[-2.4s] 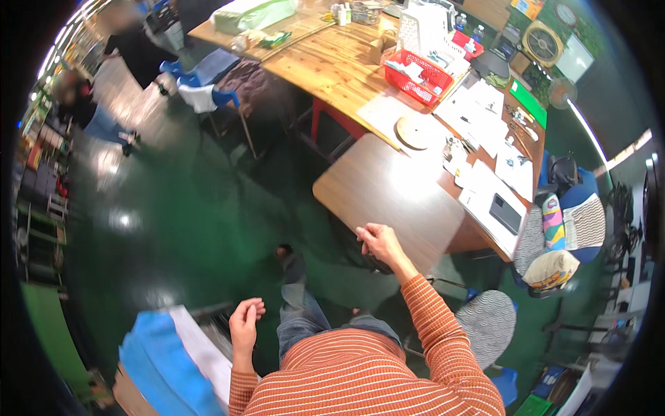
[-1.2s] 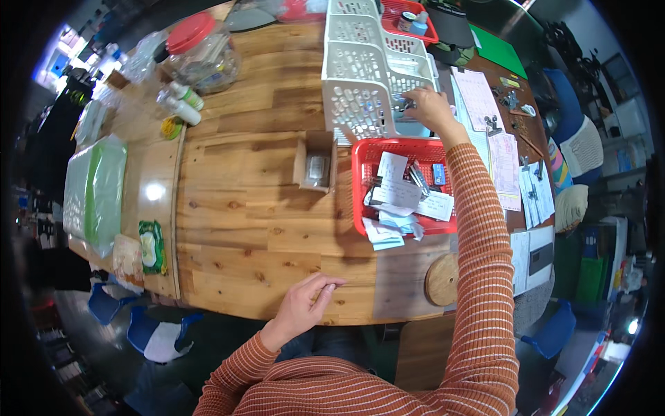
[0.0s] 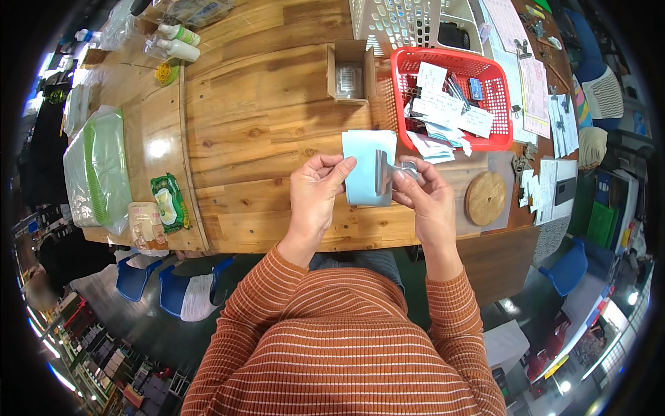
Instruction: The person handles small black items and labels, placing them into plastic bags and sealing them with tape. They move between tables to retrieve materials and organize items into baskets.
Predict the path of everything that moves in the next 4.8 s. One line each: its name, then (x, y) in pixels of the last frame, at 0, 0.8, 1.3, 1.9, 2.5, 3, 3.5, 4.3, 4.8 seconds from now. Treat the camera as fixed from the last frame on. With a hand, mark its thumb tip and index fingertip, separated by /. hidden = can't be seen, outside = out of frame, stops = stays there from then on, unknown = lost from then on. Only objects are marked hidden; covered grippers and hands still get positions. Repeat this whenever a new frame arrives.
clipped stack of light blue paper slips: (370, 167) (370, 168) (369, 171) (377, 166) (358, 170) (358, 179) (358, 181) (445, 34) (451, 28)
single light blue paper slip: hidden hidden hidden (350, 160) (302, 162) (302, 169) stops
left hand: (349, 158)/(345, 160) (344, 156)/(341, 153) (339, 158)/(336, 157) (323, 152)/(331, 152) (320, 158)/(321, 151) (337, 160)/(350, 164) (348, 167)/(353, 165) (298, 167)/(278, 161) (295, 166)/(285, 159)
right hand: (398, 173)/(401, 160) (402, 172)/(401, 163) (404, 172)/(398, 167) (411, 168)/(403, 164) (389, 172)/(385, 170) (385, 182)/(382, 179) (381, 183)/(381, 179) (443, 17)/(441, 5) (485, 187)/(494, 171)

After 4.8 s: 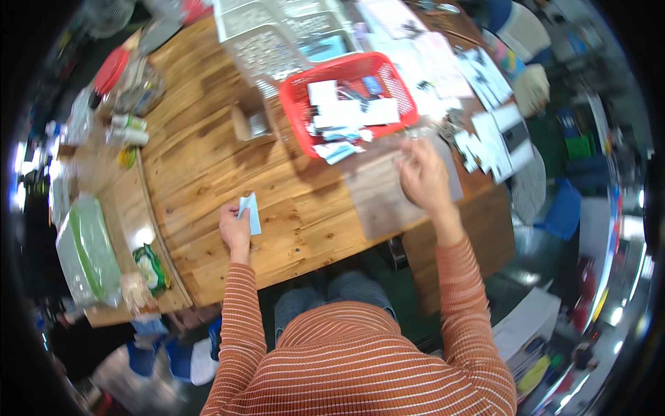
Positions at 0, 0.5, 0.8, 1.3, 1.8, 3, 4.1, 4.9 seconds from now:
single light blue paper slip: (250, 214) (432, 303) (497, 315) (543, 279) (572, 239) (605, 225) (614, 224) (614, 215)
left hand: (247, 213)/(237, 209) (425, 309)/(424, 297) (492, 312)/(492, 307) (544, 284)/(542, 278) (572, 240)/(569, 240) (586, 215)/(585, 214) (611, 191)/(610, 191) (620, 198)/(619, 198)
right hand: (402, 163)/(404, 146) (438, 315)/(438, 308) (501, 317)/(500, 315) (551, 281)/(550, 279) (578, 241)/(575, 239) (610, 231)/(609, 230) (617, 227)/(617, 227) (619, 216)/(619, 216)

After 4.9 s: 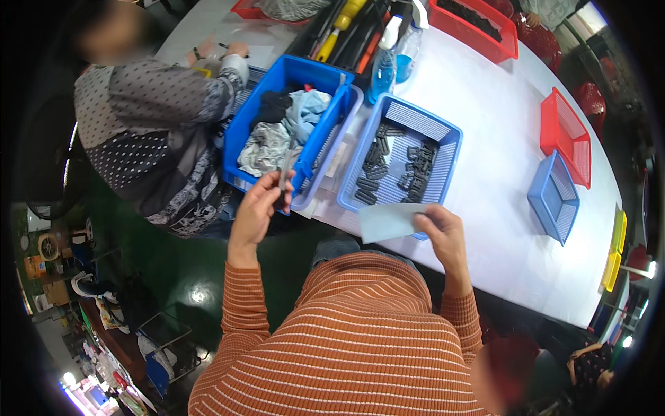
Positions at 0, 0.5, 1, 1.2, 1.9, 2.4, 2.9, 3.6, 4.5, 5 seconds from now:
single light blue paper slip: (393, 222) (369, 194) (340, 152) (321, 130) (272, 142) (231, 145) hidden hidden hidden hidden
pen: (285, 177) (353, 152) (294, 129) (271, 133) (277, 144) (281, 151) hidden hidden hidden hidden
left hand: (279, 183)/(292, 173) (342, 168)/(352, 163) (291, 140)/(306, 136) (271, 150)/(281, 142) (285, 149)/(274, 146) (277, 157)/(277, 155) (317, 168)/(327, 157) (378, 343)/(383, 347) (430, 415)/outside outside
right hand: (417, 217)/(414, 214) (388, 166)/(385, 166) (341, 118)/(343, 121) (321, 98)/(321, 103) (267, 108)/(270, 110) (331, 144)/(331, 146) (414, 233)/(412, 228) (414, 309)/(411, 305) (413, 387)/(414, 383) outside

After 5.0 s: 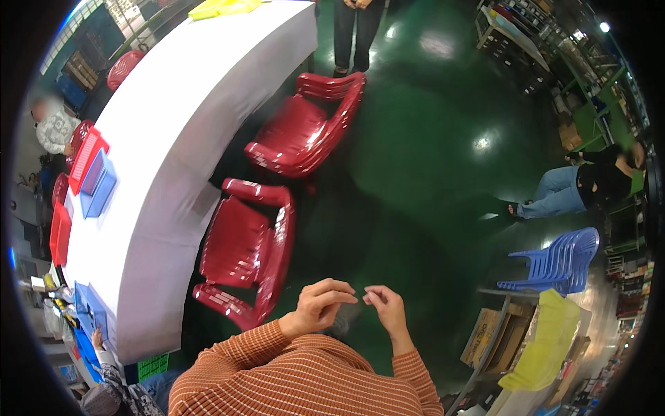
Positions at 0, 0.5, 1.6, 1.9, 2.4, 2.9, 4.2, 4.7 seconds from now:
left hand: (338, 296)/(353, 298) (478, 62)/(485, 62) outside outside outside outside outside outside
right hand: (371, 291)/(367, 288) (463, 215)/(463, 216) outside outside outside (189, 15)/(190, 15) outside/(206, 0) outside

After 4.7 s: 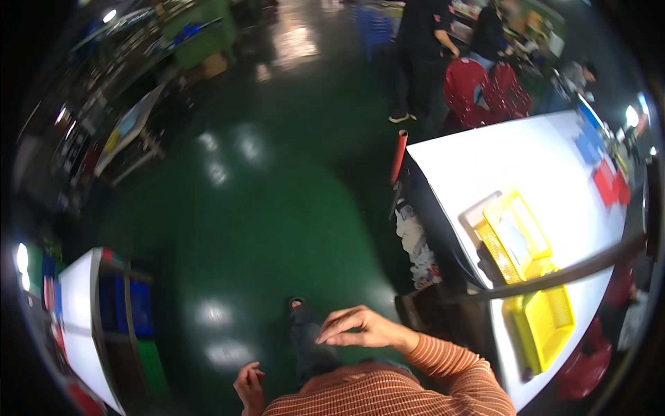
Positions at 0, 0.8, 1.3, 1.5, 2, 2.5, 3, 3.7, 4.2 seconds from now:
printed cardboard box: hidden hidden hidden hidden hidden hidden hidden (548, 115) (547, 134)
white tablecloth: (545, 198) (545, 198) (545, 198) (545, 198) (545, 198) (545, 198) (545, 198) (548, 113) (547, 102)
left hand: (250, 369)/(257, 364) (324, 26)/(327, 26) (409, 10)/(412, 9) (405, 10)/(407, 10) (476, 18)/(478, 18) (511, 41)/(513, 42) (531, 68)/(532, 69) (536, 111)/(540, 111) (554, 109)/(557, 110)
right hand: (332, 345)/(320, 342) (344, 26)/(343, 26) (410, 35)/(410, 37) (422, 20)/(422, 22) (481, 38)/(481, 38) (501, 49)/(501, 50) (524, 90)/(524, 93) (553, 124)/(556, 122) (550, 144)/(552, 145)

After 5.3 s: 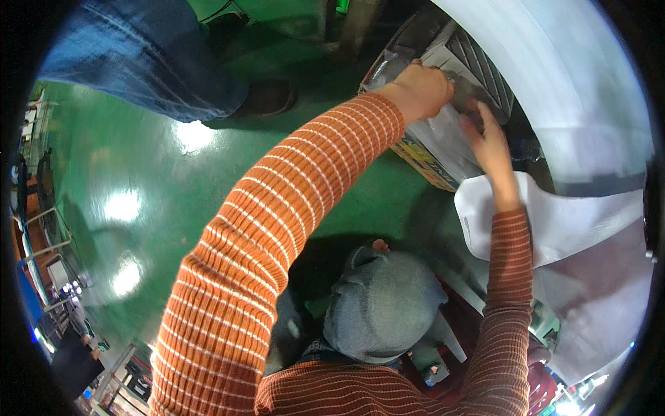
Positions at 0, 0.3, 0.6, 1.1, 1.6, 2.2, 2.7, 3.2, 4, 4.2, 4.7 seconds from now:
printed cardboard box: (436, 127) (436, 127) (436, 127) (436, 127) (436, 127) (436, 127) (436, 127) (436, 127) (400, 61) (393, 58) (435, 90)
clear plastic bag: (436, 116) (442, 95) (424, 126) (330, 175) (270, 229) (348, 179) (348, 179) (348, 179) hidden hidden hidden
clear plastic bag: hidden hidden hidden (434, 120) (445, 106) (435, 118) (324, 113) (272, 173) (409, 155) (427, 144) (361, 123)
left hand: (442, 98)/(444, 84) (436, 46)/(432, 37) (349, 131)/(365, 127) (212, 174)/(212, 167) (277, 194)/(302, 170) (385, 114)/(387, 108) (253, 118)/(263, 103) (377, 147)/(337, 149) (419, 89)/(420, 82) (422, 73)/(426, 64) (362, 91)/(370, 87)
right hand: (468, 116)/(478, 98) (473, 107)/(480, 99) (454, 181)/(450, 167) (432, 228)/(430, 213) (498, 102)/(496, 95) (461, 181)/(456, 171) (433, 144)/(433, 112) (479, 159)/(481, 144) (443, 87)/(432, 72) (450, 72)/(443, 58) (469, 84)/(475, 74)

